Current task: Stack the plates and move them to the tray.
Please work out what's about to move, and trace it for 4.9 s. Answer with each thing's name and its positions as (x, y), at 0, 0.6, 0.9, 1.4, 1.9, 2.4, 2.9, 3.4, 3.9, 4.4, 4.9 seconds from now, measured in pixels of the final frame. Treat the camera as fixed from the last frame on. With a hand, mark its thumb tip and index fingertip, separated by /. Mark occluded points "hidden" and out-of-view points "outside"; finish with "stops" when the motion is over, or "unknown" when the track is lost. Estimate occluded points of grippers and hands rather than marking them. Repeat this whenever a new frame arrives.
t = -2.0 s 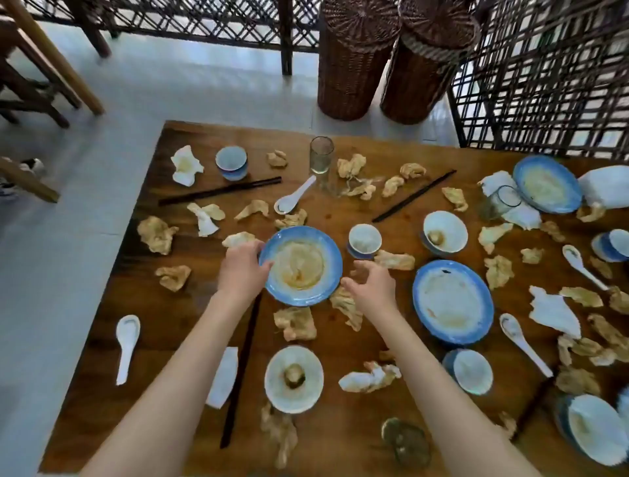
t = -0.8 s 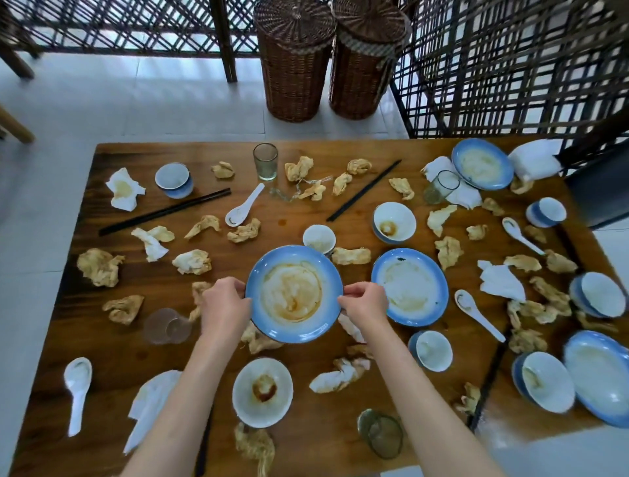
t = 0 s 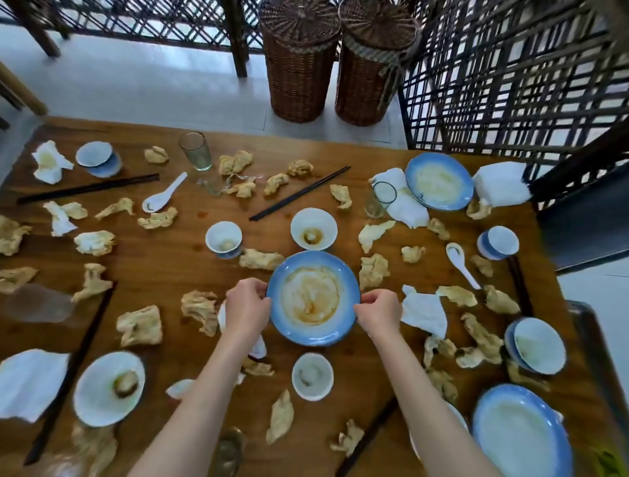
blue-rimmed plate with brown stains: (313, 297) (315, 301) (315, 300) (345, 285) (432, 212) (439, 180) (439, 182) (438, 182) (449, 174) (502, 252) (543, 393)
left hand: (265, 295)/(263, 284) (269, 299)/(269, 287) (276, 295)/(270, 285) (304, 281)/(297, 270) (392, 204)/(386, 199) (409, 162)/(406, 159) (412, 160)/(409, 157) (413, 159)/(407, 158) (420, 150)/(416, 152) (460, 221)/(462, 217) (486, 363)/(484, 353)
right hand: (357, 307)/(356, 301) (360, 310)/(359, 304) (356, 307)/(360, 299) (390, 293)/(392, 282) (467, 225)/(473, 218) (466, 199)/(468, 194) (466, 205)/(466, 202) (464, 203)/(467, 204) (477, 194)/(478, 194) (545, 278)/(543, 273) (593, 418)/(600, 412)

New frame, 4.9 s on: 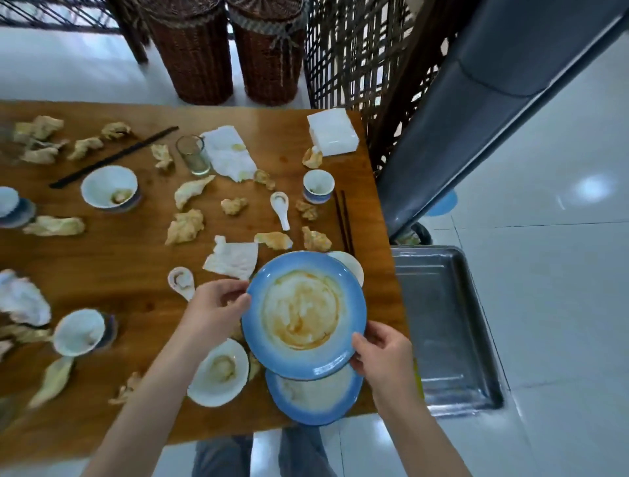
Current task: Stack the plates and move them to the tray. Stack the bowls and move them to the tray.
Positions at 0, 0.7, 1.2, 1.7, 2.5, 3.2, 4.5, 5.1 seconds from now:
blue-rimmed plate with brown stains: (304, 314) (323, 359) (319, 364) (320, 365) (474, 311) (414, 277) stops
left hand: (249, 293)/(256, 286) (273, 331)/(275, 324) (268, 334)/(273, 334) (277, 333)/(280, 333) (426, 288)/(421, 281) (386, 273)/(381, 274) (429, 271)/(414, 254) (485, 324)/(459, 284)
right hand: (349, 331)/(350, 322) (362, 380)/(359, 372) (355, 384)/(356, 382) (363, 377)/(358, 368) (515, 313)/(503, 309) (438, 274)/(430, 271) (457, 277)/(460, 257) (510, 332)/(501, 287)

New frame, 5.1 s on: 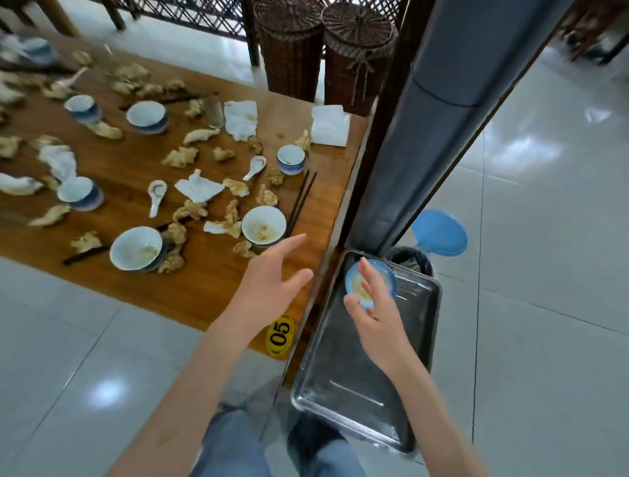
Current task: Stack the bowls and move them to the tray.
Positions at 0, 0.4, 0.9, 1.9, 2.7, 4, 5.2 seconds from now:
blue and white bowl: (138, 249) (138, 249) (138, 249) (140, 248) (260, 216) (240, 189) (148, 105)
blue and white bowl: (263, 225) (263, 225) (263, 225) (263, 225) hidden hidden (143, 126)
blue and white bowl: (147, 116) (147, 116) (147, 116) (147, 116) (147, 116) (147, 116) (144, 131)
left hand: (312, 267)/(306, 228) (147, 298)/(139, 253) (102, 283)/(99, 240) (130, 275)/(136, 224) (243, 238)/(263, 192) (229, 210)/(234, 168) (131, 123)/(148, 90)
right hand: (344, 293)/(358, 256) (217, 319)/(238, 275) (144, 298)/(173, 254) (146, 267)/(160, 228) (256, 240)/(281, 206) (235, 215)/(256, 185) (140, 126)/(165, 107)

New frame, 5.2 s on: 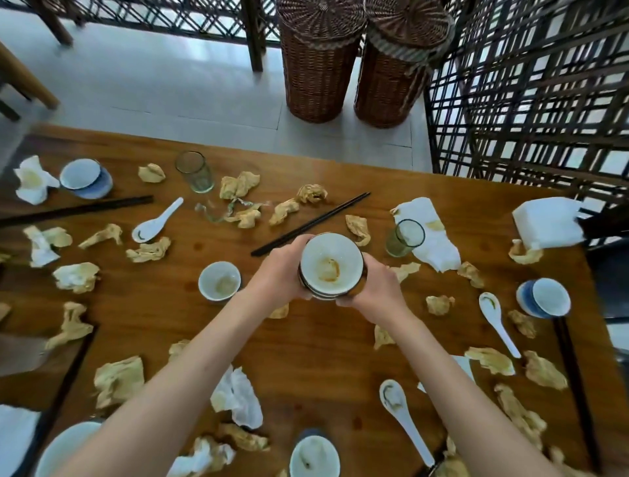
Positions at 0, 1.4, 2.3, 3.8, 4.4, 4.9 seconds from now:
blue and white bowl: (331, 264) (333, 277) (128, 432) (92, 452) (99, 442) (123, 447)
blue and white bowl: (330, 296) (327, 313) outside hidden hidden outside
blue and white bowl: (328, 300) (323, 315) outside hidden hidden outside
blue and white bowl: (65, 448) (65, 448) (65, 448) hidden hidden outside
left hand: (312, 296)/(315, 235) (317, 320)/(308, 259) outside/(106, 408) outside/(73, 420) outside/(90, 415) outside/(115, 425)
right hand: (330, 300)/(347, 255) (331, 318)/(340, 266) outside/(137, 424) outside/(127, 421) outside/(124, 420) outside/(146, 435)

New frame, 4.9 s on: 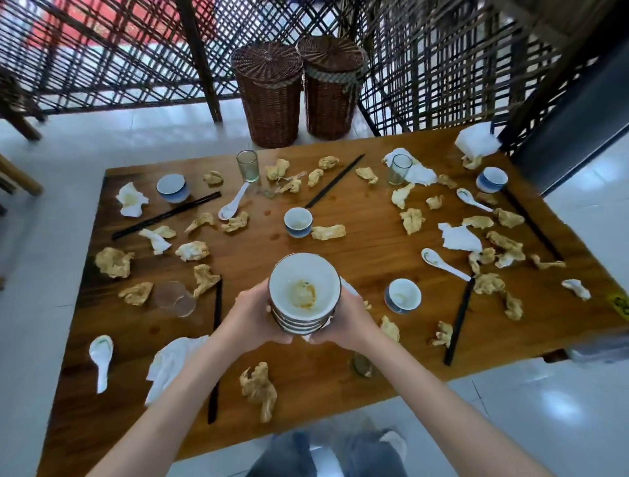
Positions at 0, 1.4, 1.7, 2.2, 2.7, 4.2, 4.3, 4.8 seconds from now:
blue and white bowl: (305, 287) outside outside outside (618, 217) (587, 230) (592, 230) (592, 230)
blue and white bowl: (303, 324) outside outside outside (611, 234) (581, 246) stops
blue and white bowl: (302, 329) outside outside outside (608, 238) (577, 248) stops
blue and white bowl: (301, 333) outside outside outside (604, 241) (575, 251) (570, 247) (570, 247)
left hand: (291, 340)/(292, 282) outside outside outside (596, 245)/(583, 223) (562, 255)/(543, 224) (565, 254)/(545, 222) (628, 251)/(600, 213)
right hand: (307, 341)/(313, 282) outside outside outside (607, 246)/(600, 228) (582, 256)/(574, 235) (588, 255)/(582, 232) outside

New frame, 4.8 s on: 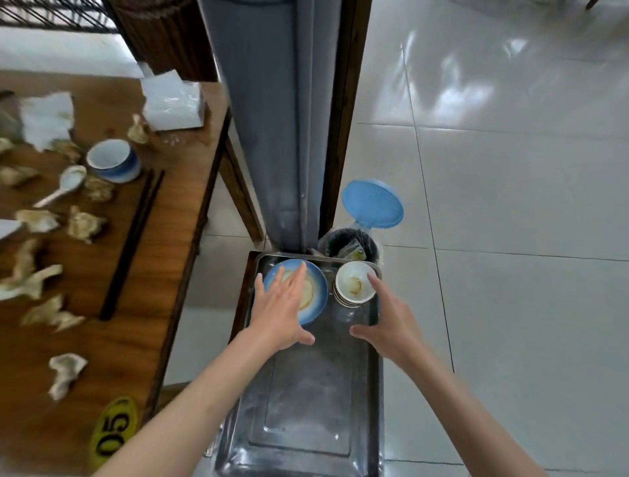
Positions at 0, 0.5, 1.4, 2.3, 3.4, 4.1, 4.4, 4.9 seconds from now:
left hand: (316, 334)/(302, 257) (178, 449)/(128, 317) outside outside outside outside outside outside
right hand: (349, 331)/(367, 273) (217, 429)/(235, 308) outside outside outside outside outside outside

